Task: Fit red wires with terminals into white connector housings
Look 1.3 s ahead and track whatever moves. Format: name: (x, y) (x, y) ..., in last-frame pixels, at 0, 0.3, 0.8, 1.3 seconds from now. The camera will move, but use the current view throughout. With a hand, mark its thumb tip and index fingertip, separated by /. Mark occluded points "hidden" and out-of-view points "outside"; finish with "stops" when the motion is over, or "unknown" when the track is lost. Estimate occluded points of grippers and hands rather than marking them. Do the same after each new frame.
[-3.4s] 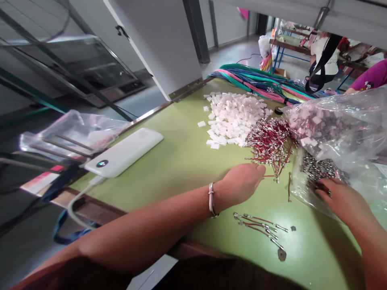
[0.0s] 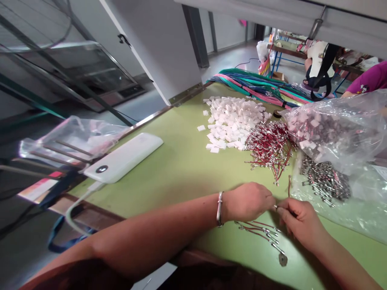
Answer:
red wire with metal ends: (273, 206) (268, 213) (260, 221) (260, 221)
red wire with metal ends: (289, 187) (289, 187) (290, 188) (274, 185)
small metal terminal: (276, 207) (275, 214) (272, 225) (272, 225)
left hand: (269, 207)/(267, 209) (275, 212)/(264, 212) (276, 199)/(283, 194) (270, 186)/(271, 190)
right hand: (279, 209)/(279, 222) (302, 194)/(302, 203) (294, 199)/(294, 207) (310, 183)/(305, 181)

